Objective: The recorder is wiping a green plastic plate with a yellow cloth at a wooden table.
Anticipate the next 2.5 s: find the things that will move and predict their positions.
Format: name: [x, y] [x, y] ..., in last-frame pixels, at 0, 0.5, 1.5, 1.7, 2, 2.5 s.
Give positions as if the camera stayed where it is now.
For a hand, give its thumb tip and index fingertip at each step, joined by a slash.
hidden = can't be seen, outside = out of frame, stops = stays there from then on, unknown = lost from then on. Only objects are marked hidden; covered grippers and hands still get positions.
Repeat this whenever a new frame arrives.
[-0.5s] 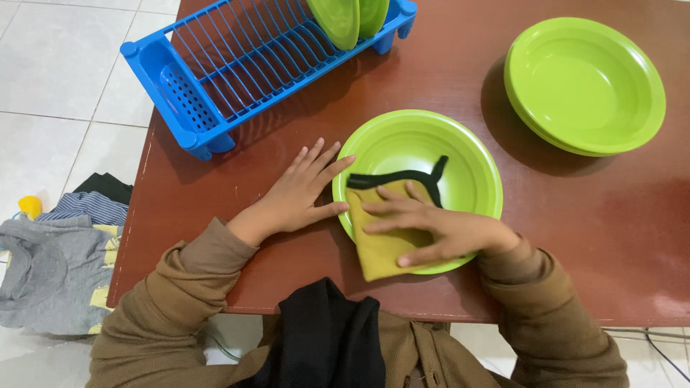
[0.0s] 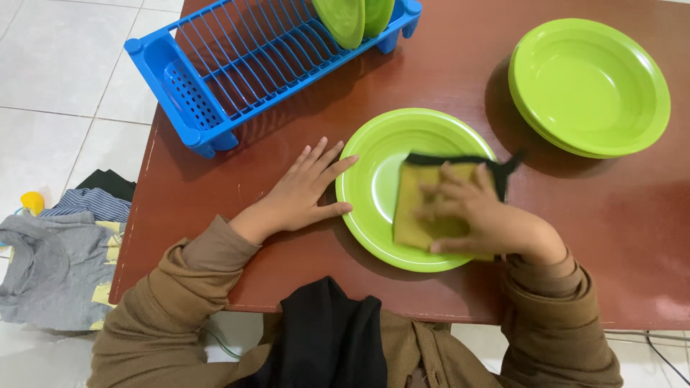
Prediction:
yellow cloth with black trim: [448, 207] [442, 165] [437, 211] [396, 223] [431, 165] [462, 169]
left hand: [351, 209]/[355, 156] [350, 211]/[355, 156] [349, 210]/[353, 156] [350, 211]/[354, 157] [350, 208]/[354, 155] [348, 196]/[328, 135]
right hand: [435, 255]/[412, 215] [412, 201]/[406, 164] [437, 255]/[408, 228] [404, 262]/[367, 241] [418, 199]/[406, 163] [465, 193]/[468, 130]

